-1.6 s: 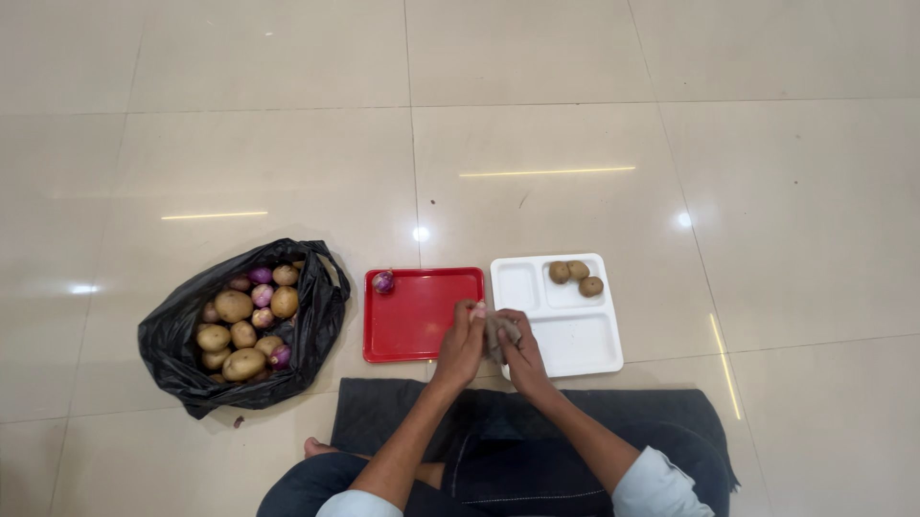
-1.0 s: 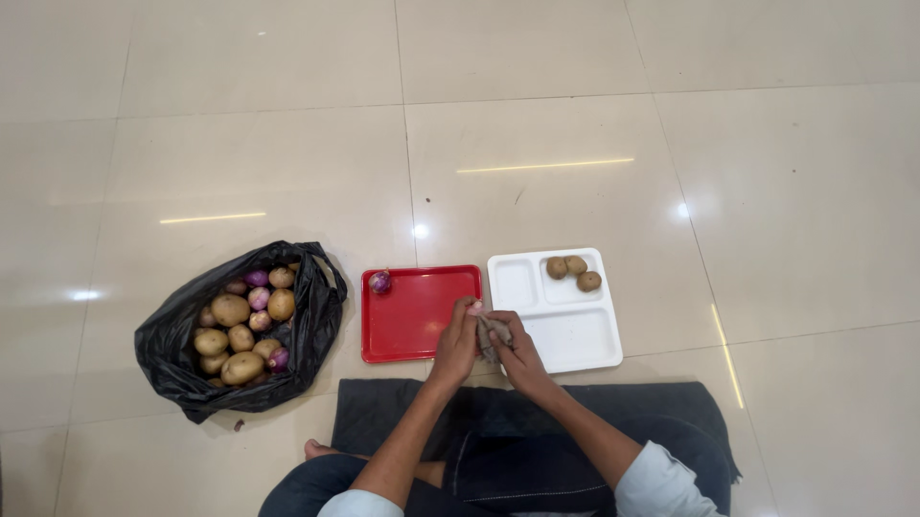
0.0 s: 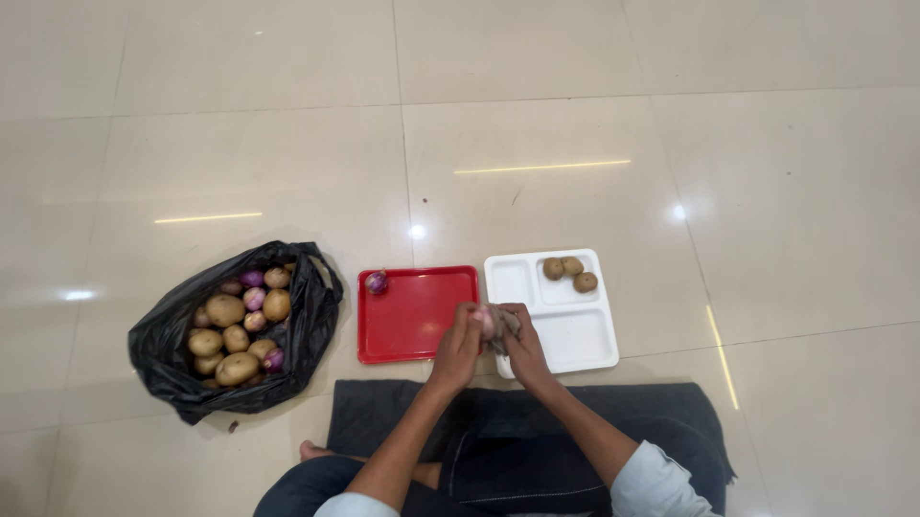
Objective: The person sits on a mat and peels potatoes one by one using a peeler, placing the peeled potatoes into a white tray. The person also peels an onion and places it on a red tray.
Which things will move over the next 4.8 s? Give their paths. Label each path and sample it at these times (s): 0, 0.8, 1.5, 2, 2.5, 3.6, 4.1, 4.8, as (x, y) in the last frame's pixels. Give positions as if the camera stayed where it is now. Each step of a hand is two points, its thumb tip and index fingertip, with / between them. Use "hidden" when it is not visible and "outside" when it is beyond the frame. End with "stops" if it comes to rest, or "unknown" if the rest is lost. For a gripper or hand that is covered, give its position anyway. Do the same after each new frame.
pale pink onion: (483, 322) (475, 313) (478, 312) (496, 325) (492, 336) (491, 333) (504, 332) (476, 316)
left hand: (476, 312)/(482, 309) (470, 307)/(477, 309) (476, 306)/(481, 307) (497, 320)/(489, 309) (505, 361)/(487, 320) (503, 353)/(488, 320) (510, 349)/(492, 317) (466, 309)/(485, 309)
right hand: (497, 327)/(491, 314) (495, 333)/(491, 318) (499, 329)/(498, 318) (511, 316)/(503, 306) (511, 326)/(498, 320) (515, 337)/(497, 328) (512, 314)/(503, 306) (498, 328)/(496, 311)

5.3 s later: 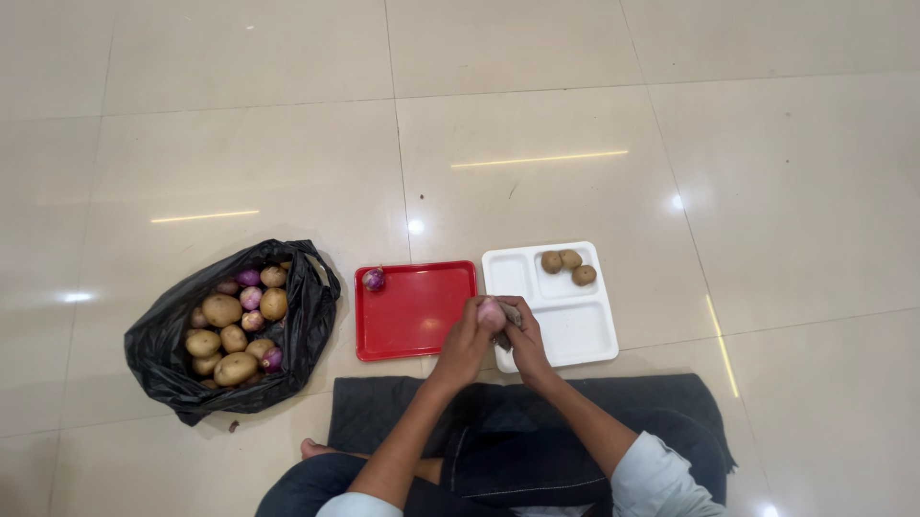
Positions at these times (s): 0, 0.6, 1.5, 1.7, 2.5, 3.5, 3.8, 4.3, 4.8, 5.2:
left hand: (486, 310)/(487, 303) (489, 319)/(491, 304) (475, 304)/(486, 295) (466, 299)/(482, 290) (469, 300)/(487, 311) (490, 312)/(489, 292) (494, 316)/(492, 295) (485, 310)/(491, 295) (478, 306)/(489, 301) (477, 308)/(487, 306)
right hand: (501, 316)/(494, 304) (506, 316)/(497, 305) (507, 316)/(498, 296) (512, 328)/(492, 303) (514, 331)/(497, 304) (520, 322)/(507, 296) (522, 322)/(509, 296) (522, 321)/(509, 296) (516, 323)/(506, 302) (512, 322)/(503, 299)

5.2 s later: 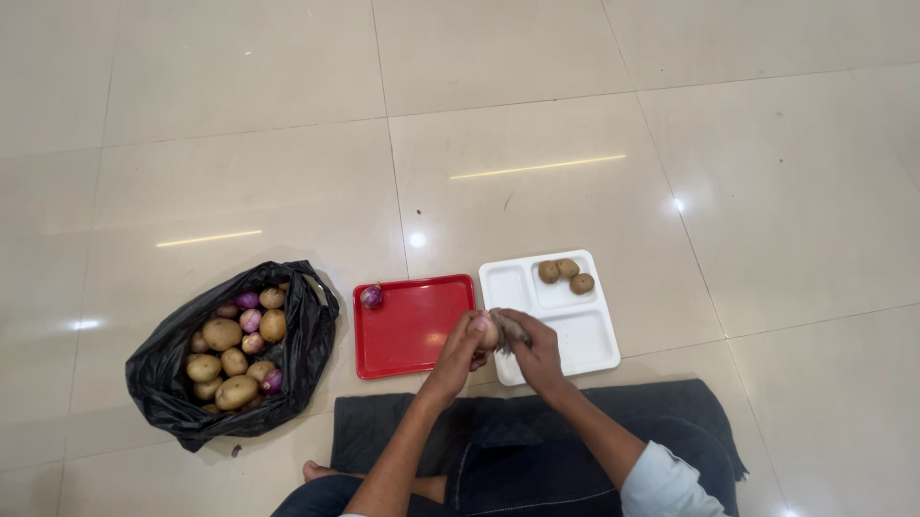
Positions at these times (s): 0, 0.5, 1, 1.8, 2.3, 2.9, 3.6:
pale pink onion: (484, 332) (477, 327) (475, 327) (473, 325) (472, 326) (520, 351) (533, 328)
small grey cloth: (507, 330) (502, 332) (491, 344) (497, 336) (496, 334) (548, 356) (559, 331)
left hand: (475, 322)/(486, 320) (463, 314)/(484, 315) (466, 312)/(482, 322) (465, 311)/(483, 325) (460, 312)/(481, 319) (506, 331)/(524, 353) (533, 331)/(524, 310)
right hand: (511, 335)/(501, 312) (511, 344)/(496, 315) (510, 352)/(494, 322) (504, 347)/(494, 319) (508, 348)/(489, 318) (553, 373)/(542, 343) (559, 336)/(553, 316)

